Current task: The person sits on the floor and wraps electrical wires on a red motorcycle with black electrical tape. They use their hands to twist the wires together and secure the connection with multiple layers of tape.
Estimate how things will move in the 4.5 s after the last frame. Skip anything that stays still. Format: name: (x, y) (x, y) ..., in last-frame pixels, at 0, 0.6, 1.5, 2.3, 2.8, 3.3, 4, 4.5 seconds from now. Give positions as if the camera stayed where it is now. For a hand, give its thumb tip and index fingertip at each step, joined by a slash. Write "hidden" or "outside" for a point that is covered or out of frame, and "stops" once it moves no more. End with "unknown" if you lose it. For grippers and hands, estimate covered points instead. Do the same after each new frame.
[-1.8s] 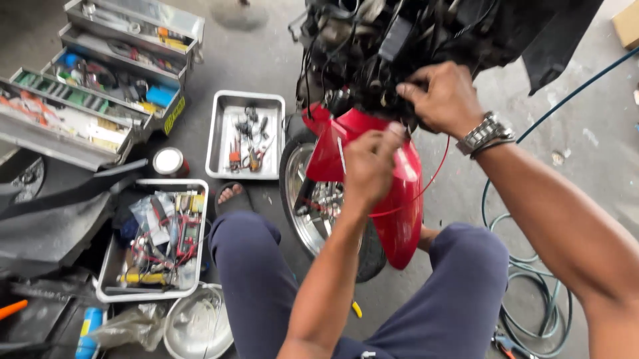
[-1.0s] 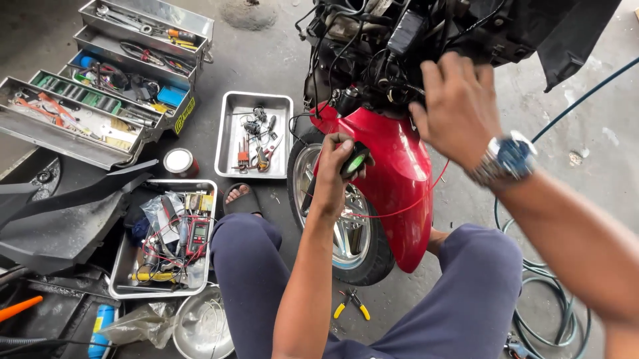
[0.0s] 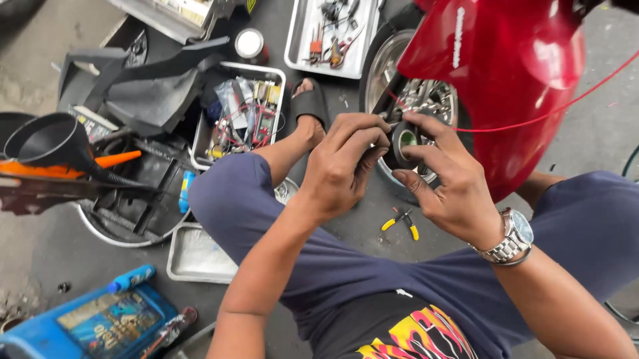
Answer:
roll of black electrical tape: (403, 145) (376, 165) (359, 200) hidden hidden hidden hidden (337, 196)
small black electrical connector: hidden hidden hidden (404, 209) (401, 226) (398, 226) (407, 229) (407, 242)
left hand: (383, 140)/(389, 140) (349, 146)/(336, 128) (346, 181)/(347, 174) (401, 214)/(406, 212) (389, 221)/(391, 220) (390, 229)/(388, 229) (404, 227)/(408, 230) (408, 232)/(407, 236)
right hand: (392, 168)/(401, 153) (371, 179)/(378, 170) (355, 203)/(366, 182) (413, 200)/(404, 204) (403, 205)/(406, 222) (401, 214)/(416, 228) (413, 210)/(411, 226) (408, 226)/(407, 233)

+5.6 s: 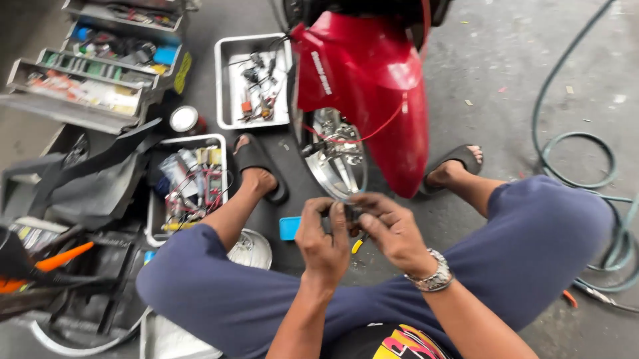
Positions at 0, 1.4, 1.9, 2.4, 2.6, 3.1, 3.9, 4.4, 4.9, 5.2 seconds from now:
small black electrical connector: (351, 211) (364, 212) (414, 191) (411, 194) (421, 192) (428, 196) (412, 204) (424, 204) (417, 209) (415, 213)
left hand: (339, 205)/(335, 205) (358, 213)/(361, 212) (366, 236)/(368, 236) (403, 260)/(399, 256) (404, 266)/(412, 262) (408, 214)/(411, 202) (400, 210)/(397, 207) (400, 226)/(398, 223) (397, 231)/(392, 226) (397, 230)/(391, 223)
right hand: (362, 221)/(352, 200) (370, 223)/(368, 205) (406, 198)/(409, 179) (409, 211)/(412, 187) (422, 208)/(421, 181) (426, 215)/(429, 186) (416, 220)/(417, 195) (425, 220)/(424, 200) (424, 222)/(408, 196) (424, 217)/(408, 200)

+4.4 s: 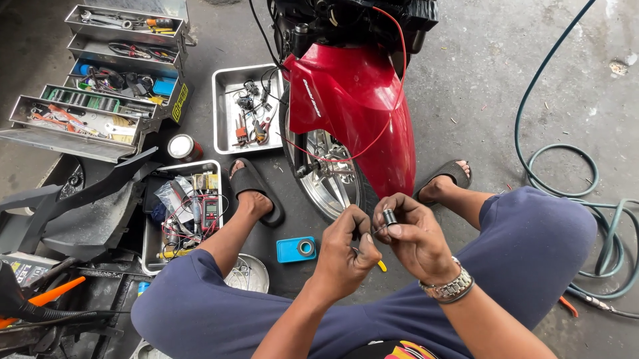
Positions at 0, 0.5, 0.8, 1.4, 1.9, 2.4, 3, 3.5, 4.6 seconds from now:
small black electrical connector: (389, 217) (385, 224) (383, 227) (404, 219) (403, 214) (404, 205) (394, 224) (391, 227) (422, 228)
left hand: (369, 240)/(366, 237) (367, 245)/(361, 239) (367, 244)/(359, 237) (378, 240)/(375, 233) (383, 236)/(386, 224) (387, 243)/(392, 231) (386, 238)/(385, 220) (383, 233)/(384, 223) (397, 270)/(397, 246)
right hand: (392, 232)/(389, 214) (393, 236)/(375, 213) (393, 231)/(377, 217) (409, 231)/(399, 208) (417, 214)/(392, 211) (420, 203)/(394, 205) (414, 220)/(401, 232) (408, 223)/(392, 231) (429, 238)/(416, 217)

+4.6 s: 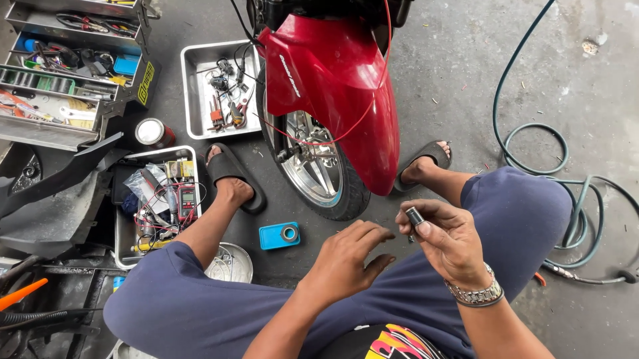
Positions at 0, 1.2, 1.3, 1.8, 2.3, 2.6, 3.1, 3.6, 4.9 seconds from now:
small black electrical connector: (414, 217) (392, 236) (393, 237) (394, 226) (391, 223) (392, 221) (392, 222) (391, 224) (394, 233)
left hand: (388, 259)/(389, 235) (378, 245)/(394, 241) (384, 243)/(391, 242) (387, 234)/(387, 225) (394, 230)/(388, 230) (382, 235)/(375, 235) (383, 233)/(385, 226) (381, 231)/(390, 228) (382, 239)/(388, 236)
right hand: (422, 228)/(409, 206) (398, 249)/(386, 232) (402, 248)/(386, 233) (399, 238)/(390, 220) (402, 232)/(389, 217) (406, 225)/(386, 219) (403, 226)/(388, 224) (402, 233)/(389, 221) (404, 243)/(387, 228)

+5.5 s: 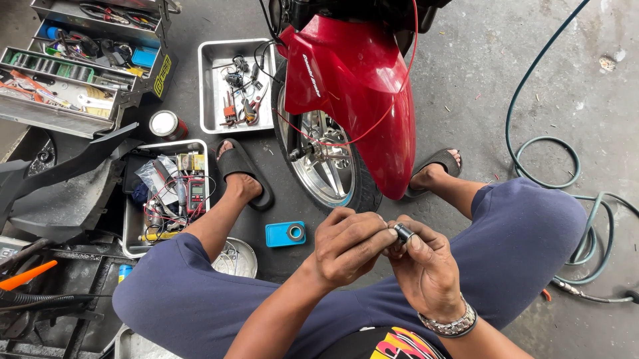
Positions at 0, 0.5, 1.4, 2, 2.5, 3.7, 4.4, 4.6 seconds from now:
small black electrical connector: (402, 232) (401, 233) (402, 233) (406, 224) (397, 219) (397, 210) (399, 236) (399, 239)
left hand: (389, 234)/(395, 231) (387, 232)/(394, 233) (387, 232)/(395, 231) (392, 231)/(393, 222) (394, 232)/(393, 223) (387, 220)/(385, 209) (382, 246)/(400, 233) (386, 238)/(390, 236)
right hand: (412, 245)/(396, 228) (409, 243)/(395, 227) (411, 243)/(392, 228) (414, 235)/(393, 221) (412, 225)/(395, 224) (412, 213)/(396, 218) (400, 253)/(393, 228) (397, 250)/(402, 230)

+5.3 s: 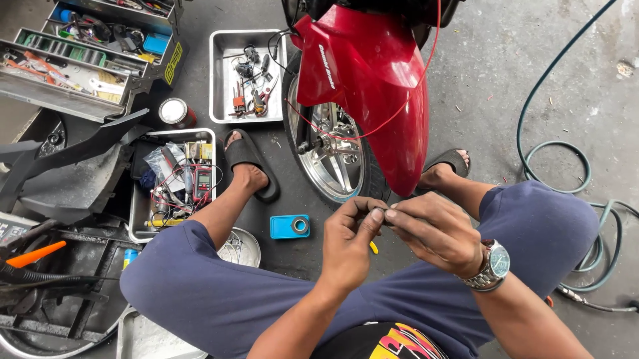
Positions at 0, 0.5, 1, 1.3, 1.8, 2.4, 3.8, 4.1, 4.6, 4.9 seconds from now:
roll of black electrical tape: (300, 225) (300, 225) (300, 225) (300, 225) (300, 225) hidden (377, 251) (420, 294) (431, 310) (440, 265)
small black electrical connector: (387, 215) (404, 221) (424, 232) (438, 213) (430, 196) (356, 234) (373, 273) (391, 294) (393, 299) (395, 276)
left hand: (378, 211)/(386, 213) (390, 221)/(391, 214) (394, 230)/(396, 227) (403, 240)/(402, 235) (369, 233)/(367, 233) (305, 223)/(299, 217) (349, 201)/(353, 215) (381, 251)/(385, 238) (384, 273)/(385, 264) (388, 255)/(389, 221)
right hand: (396, 213)/(391, 219) (396, 225)/(414, 211) (413, 236)/(437, 222) (434, 227)/(438, 208) (429, 204)/(430, 190) (357, 244)/(359, 231) (376, 277)/(372, 263) (394, 302)/(393, 290) (399, 313)/(398, 296) (398, 289)/(398, 272)

